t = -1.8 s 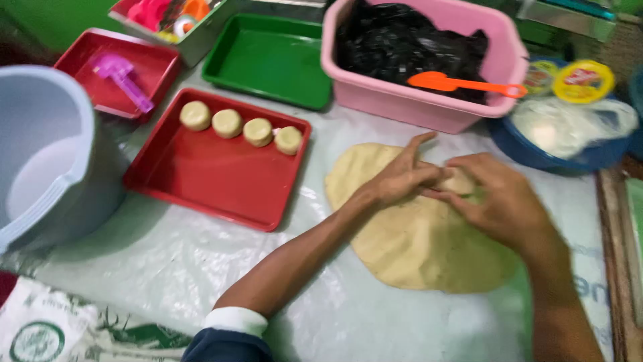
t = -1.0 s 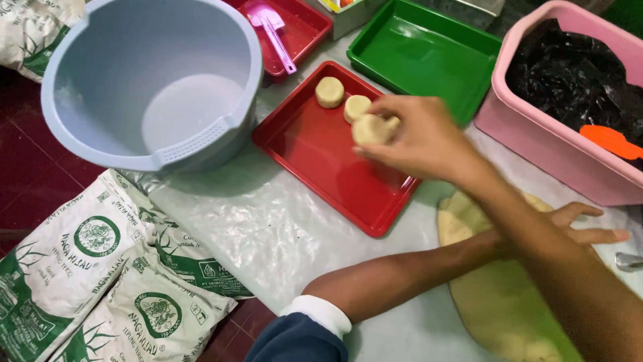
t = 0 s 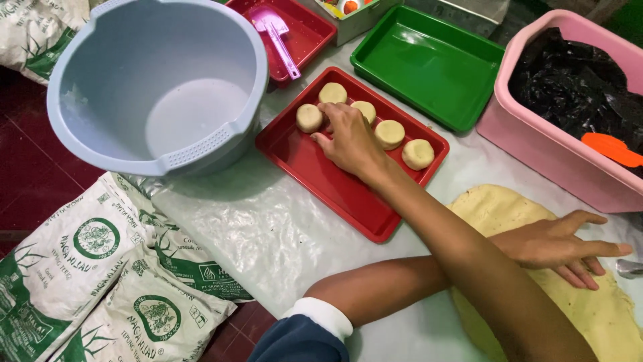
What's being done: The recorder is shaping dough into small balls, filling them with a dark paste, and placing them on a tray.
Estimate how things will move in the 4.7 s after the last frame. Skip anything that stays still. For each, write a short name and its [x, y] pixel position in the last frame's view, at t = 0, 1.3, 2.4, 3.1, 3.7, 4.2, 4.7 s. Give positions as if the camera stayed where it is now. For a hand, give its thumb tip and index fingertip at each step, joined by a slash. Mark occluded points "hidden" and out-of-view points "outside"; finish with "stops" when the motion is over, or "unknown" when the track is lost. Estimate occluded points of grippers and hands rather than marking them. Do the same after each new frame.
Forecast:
palm-sized lump of dough: hidden hidden hidden outside outside [607, 241] [603, 231]
left hand: [616, 250]/[603, 225] [590, 231]/[588, 212] outside/[639, 233] [624, 311]/[633, 229] outside outside/[632, 210] outside
right hand: [318, 136]/[320, 106] [554, 240]/[550, 228] [618, 244]/[606, 269] outside outside [618, 242]/[642, 225] outside

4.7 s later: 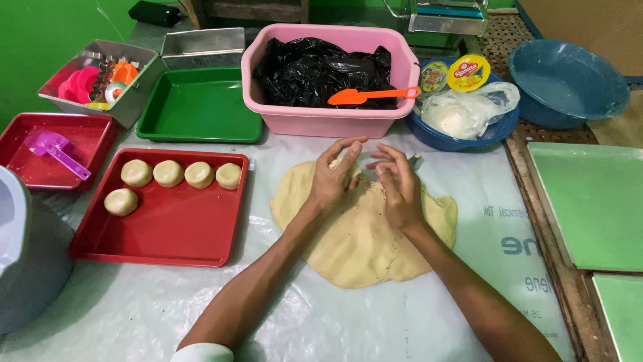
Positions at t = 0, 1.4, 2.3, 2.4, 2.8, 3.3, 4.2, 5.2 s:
palm-sized lump of dough: [349, 171] [366, 174] [359, 172] [358, 171] [357, 173] [371, 183] hidden [396, 164]
left hand: [358, 145]/[363, 137] [372, 162]/[367, 142] [358, 160]/[351, 134] [360, 161]/[351, 134] [351, 160]/[343, 133] [340, 147]/[335, 136] [351, 157]/[353, 131] [334, 150]/[329, 125]
right hand: [379, 168]/[379, 144] [376, 165]/[372, 157] [362, 176]/[360, 165] [365, 176]/[361, 167] [364, 180]/[360, 171] [362, 183]/[359, 178] [403, 156]/[394, 162] [406, 145]/[390, 134]

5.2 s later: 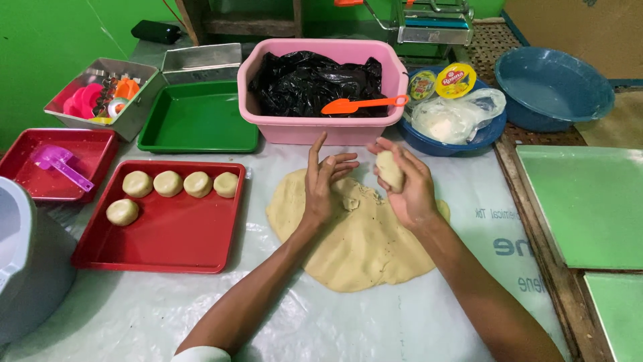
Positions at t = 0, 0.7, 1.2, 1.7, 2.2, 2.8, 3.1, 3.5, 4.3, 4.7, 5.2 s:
palm-sized lump of dough: [390, 170] [394, 184] [394, 186] [398, 185] [399, 182] [396, 193] [385, 194] [370, 196] [391, 180] [393, 179] [400, 181]
left hand: [329, 158]/[323, 134] [327, 160]/[315, 135] [329, 161]/[316, 134] [334, 162]/[318, 135] [335, 161]/[326, 136] [335, 162]/[334, 142] [335, 162]/[334, 143] [333, 160]/[334, 142] [366, 171]/[347, 146] [368, 175]/[353, 149] [357, 177]/[349, 153]
right hand: [398, 151]/[382, 141] [405, 154]/[380, 175] [387, 156]/[374, 163] [400, 147]/[392, 181] [405, 152]/[383, 163] [390, 153]/[394, 192] [400, 147]/[401, 186] [356, 210]/[355, 188] [368, 180]/[368, 172] [370, 178]/[370, 170] [389, 167]/[388, 163]

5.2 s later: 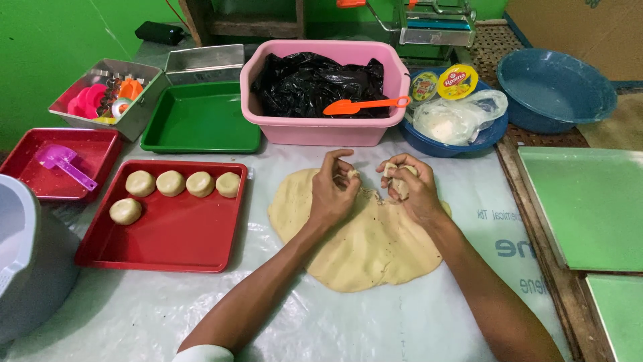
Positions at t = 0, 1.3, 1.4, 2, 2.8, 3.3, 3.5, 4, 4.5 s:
palm-sized lump of dough: [402, 182] [409, 187] [408, 188] [399, 180] [405, 186] [404, 185] [405, 185] [392, 172] [383, 176]
left hand: [358, 178]/[350, 154] [361, 185]/[358, 167] stops
right hand: [391, 168]/[389, 164] [409, 155]/[405, 187] [405, 157]/[407, 189] [411, 166]/[387, 162] [400, 164]/[394, 174] [402, 153]/[398, 186] [407, 150]/[403, 189] [401, 171]/[382, 148] [378, 171]/[377, 156]

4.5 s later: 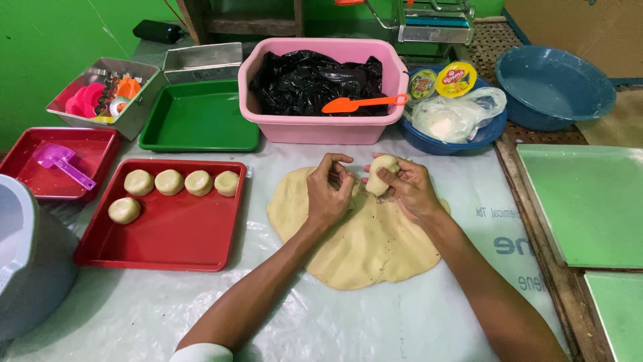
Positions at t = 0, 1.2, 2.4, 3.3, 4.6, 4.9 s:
palm-sized lump of dough: [382, 174] [340, 187] hidden hidden [374, 185] [375, 187]
left hand: [352, 177]/[352, 164] [311, 146]/[345, 155] [331, 146]/[347, 153] [372, 169]/[376, 161] [345, 158]/[367, 159] [330, 150]/[358, 154]
right hand: [377, 169]/[375, 154] [352, 195]/[357, 155] [394, 160]/[380, 194] [348, 194]/[364, 146] [383, 169]/[366, 173] [400, 169]/[376, 202]

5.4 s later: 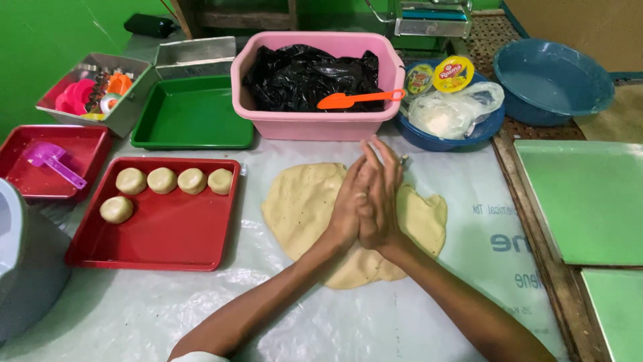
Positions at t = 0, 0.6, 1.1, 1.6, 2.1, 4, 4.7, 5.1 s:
palm-sized lump of dough: [372, 188] [373, 193] [383, 193] [346, 198] [337, 197] hidden hidden hidden
left hand: [368, 172]/[368, 156] [360, 168]/[360, 144] [380, 194]/[366, 146] [309, 162]/[320, 124] [297, 154]/[316, 122] [396, 212]/[366, 152] [351, 185]/[335, 137] [376, 209]/[361, 151]
right hand: [353, 197]/[363, 141] [386, 162]/[380, 124] [399, 177]/[390, 111] [357, 188]/[347, 137] [340, 200]/[333, 161] [409, 204]/[393, 184] [365, 209]/[356, 181] [393, 191]/[390, 154]

